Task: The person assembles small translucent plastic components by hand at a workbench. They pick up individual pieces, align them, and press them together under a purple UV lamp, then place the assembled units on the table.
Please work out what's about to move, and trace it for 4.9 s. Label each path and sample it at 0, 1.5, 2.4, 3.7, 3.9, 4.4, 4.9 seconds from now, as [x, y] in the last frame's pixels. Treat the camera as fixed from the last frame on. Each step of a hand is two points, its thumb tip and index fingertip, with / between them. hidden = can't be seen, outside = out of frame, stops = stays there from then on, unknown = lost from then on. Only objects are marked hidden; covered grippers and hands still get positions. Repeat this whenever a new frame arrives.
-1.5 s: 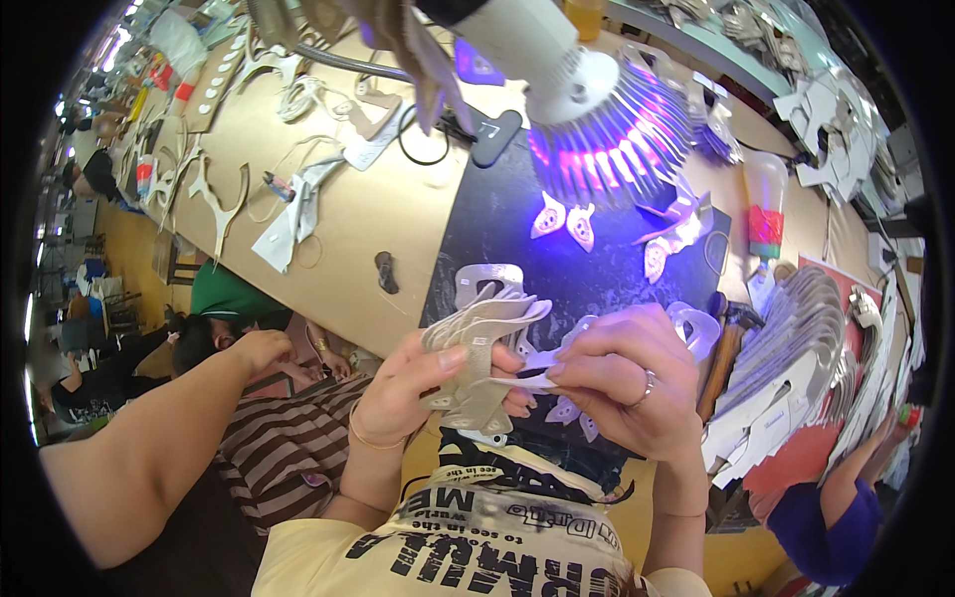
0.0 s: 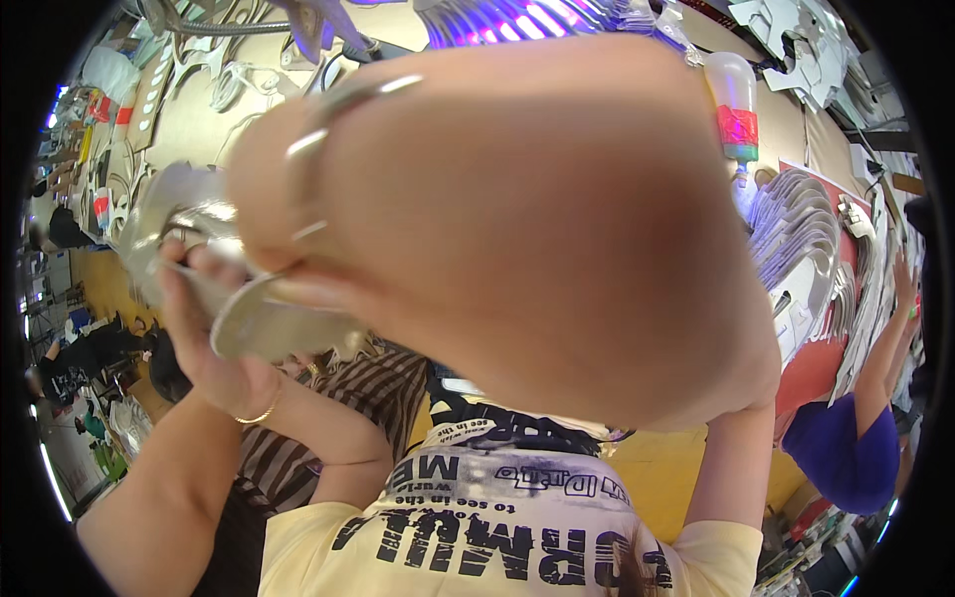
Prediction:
stack of beige U-shaped pieces: [187, 239] [399, 325] [354, 292] [258, 317] [270, 305] [274, 298] [332, 281]
U-shaped piece with eyelets: [446, 241] [446, 241] [446, 241] [446, 241] [457, 256] [455, 296] [642, 392]
U-shaped piece with eyelets: hidden hidden hidden [333, 346] [360, 349] [349, 341] [421, 349]
U-shaped piece with eyelets: [261, 313] [485, 314] [482, 369] [573, 315] [588, 306] stops
left hand: [162, 280]/[181, 245] [378, 333]/[448, 318] [378, 342]/[397, 276] [289, 347]/[271, 301] [297, 343]/[271, 296] [292, 332]/[258, 284] [365, 340]/[339, 267]
right hand: [379, 328]/[355, 307] [471, 343]/[490, 296] [499, 373]/[490, 360] [467, 299]/[470, 290] [479, 215]/[472, 197] [469, 289]/[471, 265] [675, 369]/[674, 353]

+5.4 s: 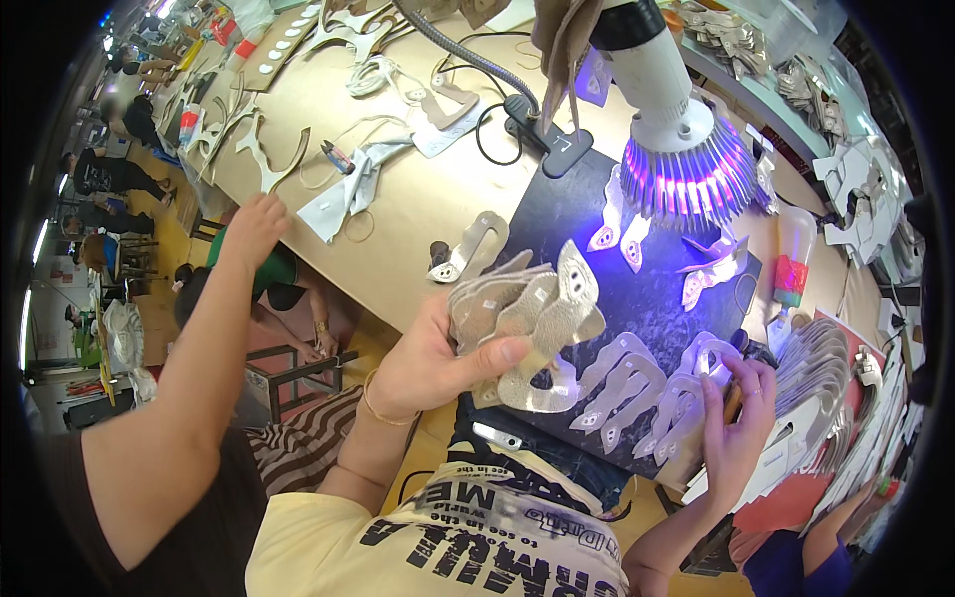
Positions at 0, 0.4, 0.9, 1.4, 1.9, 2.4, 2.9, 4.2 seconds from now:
stack of beige U-shaped pieces: [510, 313] [529, 320] [536, 331] [493, 233] [365, 233] [398, 264] [449, 277] [547, 340]
U-shaped piece with eyelets: [675, 415] [647, 438] stops
U-shaped piece with eyelets: [540, 391] [543, 384] [570, 372] [498, 388] [479, 387] [515, 373] stops
left hand: [527, 347]/[532, 276] [528, 335]/[554, 305] [548, 347]/[569, 326] [491, 217]/[517, 213] [329, 238]/[357, 218] [384, 263]/[412, 251] [440, 280]/[473, 273] [564, 361]/[591, 341]
right hand: [706, 382]/[729, 359] [552, 431]/[532, 405] [576, 436]/[528, 406] [503, 445]/[489, 417] [464, 429]/[462, 408] [590, 303]/[580, 290] [632, 340]/[648, 336] [612, 332]/[623, 316]

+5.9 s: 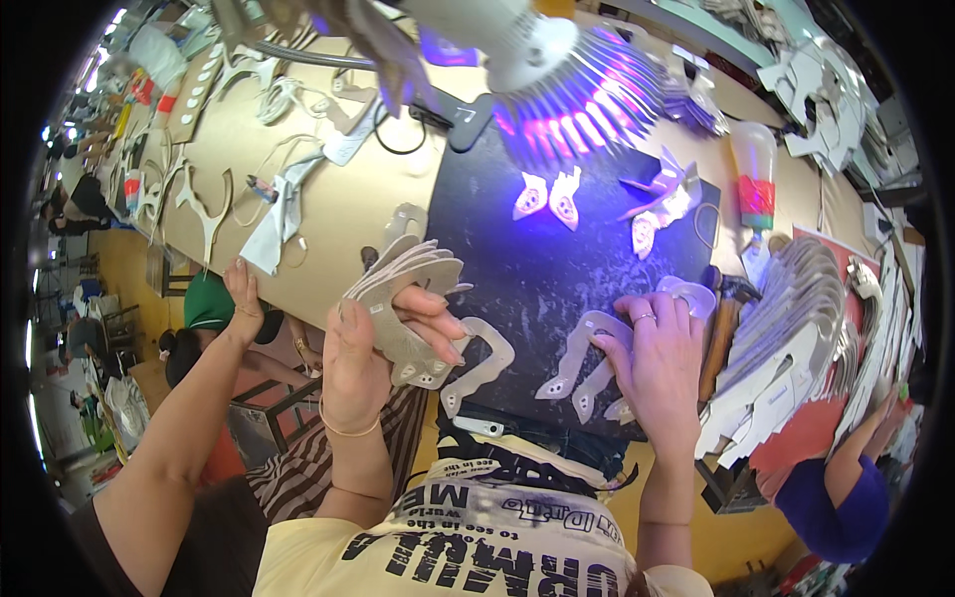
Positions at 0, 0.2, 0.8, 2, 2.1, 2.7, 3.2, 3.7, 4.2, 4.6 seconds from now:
stack of beige U-shaped pieces: [400, 298] [360, 285] [286, 283] [431, 314] [443, 324] [319, 296] [332, 286] [343, 295] [417, 347] [476, 339]
U-shaped piece with eyelets: [477, 358] [477, 358] [477, 358] [477, 358] [477, 358] [477, 358] [477, 379] [465, 248] stops
U-shaped piece with eyelets: [591, 358] [587, 360] [582, 274] stops
left hand: [338, 294]/[428, 295] [294, 293]/[382, 285] [237, 292]/[305, 268] [396, 274]/[482, 302] [408, 280]/[494, 314] [257, 283]/[342, 280] [270, 273]/[352, 273] [276, 274]/[371, 286] [371, 328]/[449, 355] [470, 341]/[514, 336]
right hand: [614, 333]/[634, 313] [597, 327]/[612, 313] [466, 233]/[477, 208] [511, 282]/[520, 259] [506, 303]/[518, 268] [503, 337]/[519, 316] [504, 357]/[512, 345] [485, 215]/[500, 200] [459, 354]/[481, 323] [554, 358]/[551, 336]

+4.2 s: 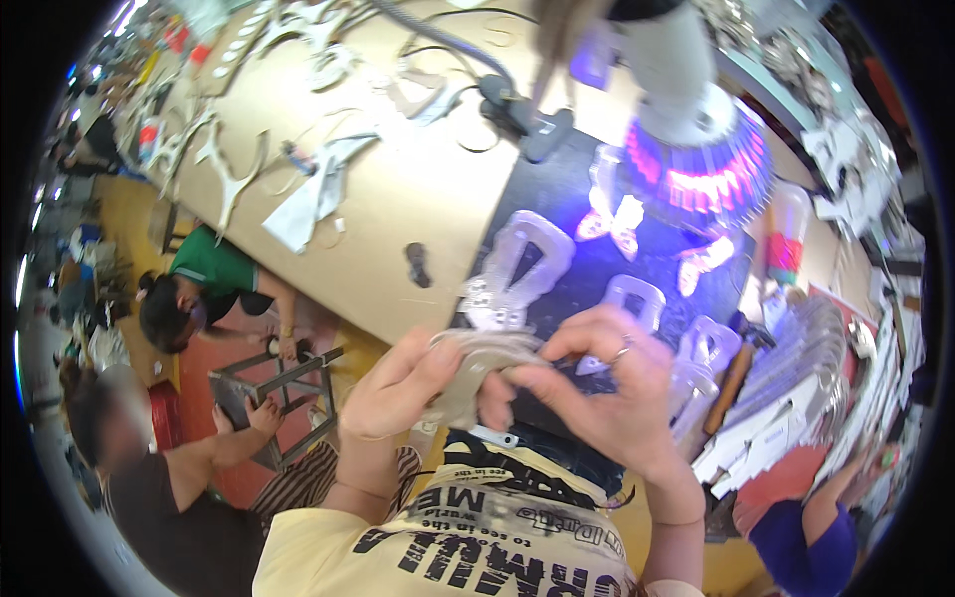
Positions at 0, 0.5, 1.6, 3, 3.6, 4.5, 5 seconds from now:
stack of beige U-shaped pieces: [480, 366] [535, 363] [538, 347] [542, 352] [565, 356] [558, 323] [509, 284]
small bunch of beige U-shaped pieces: hidden hidden [587, 367] [597, 372] [630, 372] [606, 441] [598, 432]
left hand: [443, 343]/[507, 375] [535, 365]/[567, 362] [565, 397]/[578, 338] [571, 409]/[576, 347] [590, 415]/[604, 351] [544, 301]/[587, 301] [489, 262]/[522, 244]
right hand: [520, 376]/[549, 350] [602, 388]/[611, 369] [611, 388]/[622, 378] [600, 389]/[614, 359] [633, 379]/[639, 347] [623, 456]/[614, 424] [611, 445]/[603, 409]

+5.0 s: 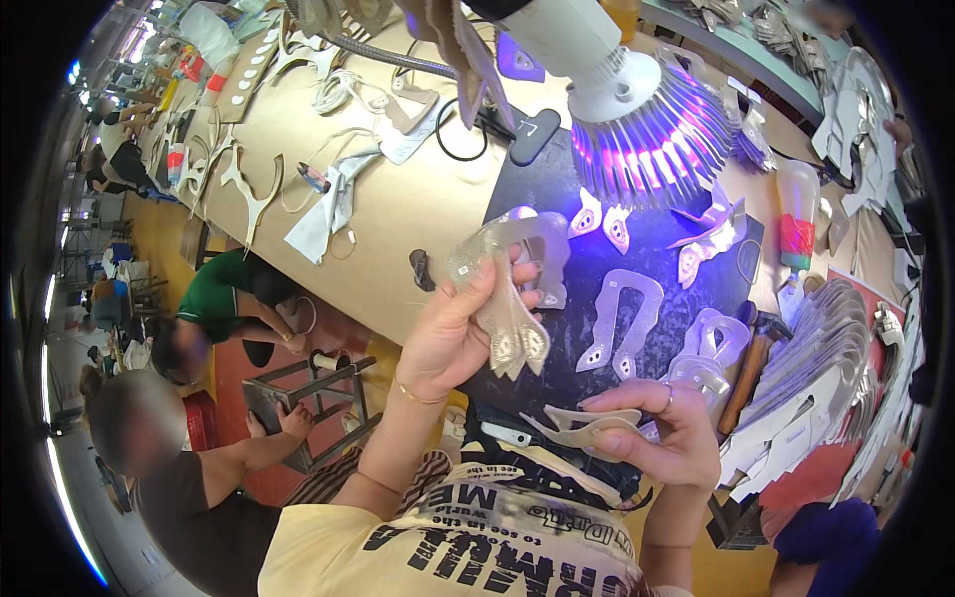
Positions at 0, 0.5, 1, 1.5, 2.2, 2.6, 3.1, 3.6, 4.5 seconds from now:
stack of beige U-shaped pieces: [500, 284] [488, 267] [496, 275] [488, 274] [516, 289] [565, 304] [550, 304] [575, 325] [565, 333]
U-shaped piece with eyelets: hidden hidden hidden hidden [577, 332] [607, 354] [753, 269] stops
small bunch of beige U-shaped pieces: [585, 427] [592, 408] [589, 415] [588, 415] [618, 401] [653, 387] [797, 345] [610, 516] [599, 458]
left hand: [477, 263]/[513, 245] [504, 283]/[511, 225] [498, 272]/[508, 232] [491, 268]/[503, 238] [546, 323]/[545, 288] [593, 354]/[599, 315] [568, 327]/[577, 290] [551, 308]/[593, 303] [566, 339]/[591, 326]
right hand: [598, 441]/[590, 403] [600, 422]/[595, 392] [592, 429]/[583, 396] [589, 431]/[582, 397] [623, 416]/[620, 392] [662, 405]/[653, 376] [812, 351]/[811, 331] [650, 513]/[635, 492] [615, 471]/[595, 448]

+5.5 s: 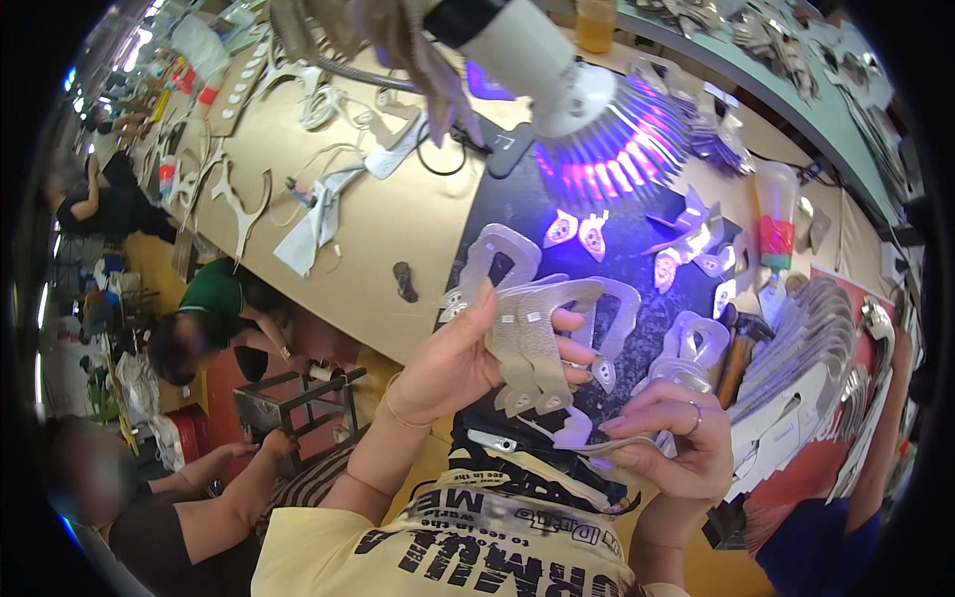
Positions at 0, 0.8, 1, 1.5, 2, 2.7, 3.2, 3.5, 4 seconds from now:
stack of beige U-shaped pieces: [530, 336] [532, 338] [519, 333] [526, 322] [537, 330] [560, 360] [560, 341] [555, 326] [549, 312]
small bunch of beige U-shaped pieces: [604, 440] [590, 389] [582, 382] [587, 370] [596, 370] [594, 377] [601, 376] [601, 371] [593, 358]
left hand: [476, 276]/[568, 308] [555, 402]/[574, 335] [546, 393]/[564, 328] [553, 393]/[565, 324] [564, 398]/[580, 319] [541, 349]/[570, 343] [551, 364]/[552, 280] [562, 373]/[556, 277] [556, 362]/[551, 283]
right hand: [613, 454]/[609, 421] [615, 374]/[625, 312] [627, 366]/[631, 308] [631, 367]/[631, 324] [640, 364]/[643, 324] [626, 355]/[623, 301] [630, 352]/[623, 328] [636, 348]/[623, 329] [634, 340]/[621, 318]

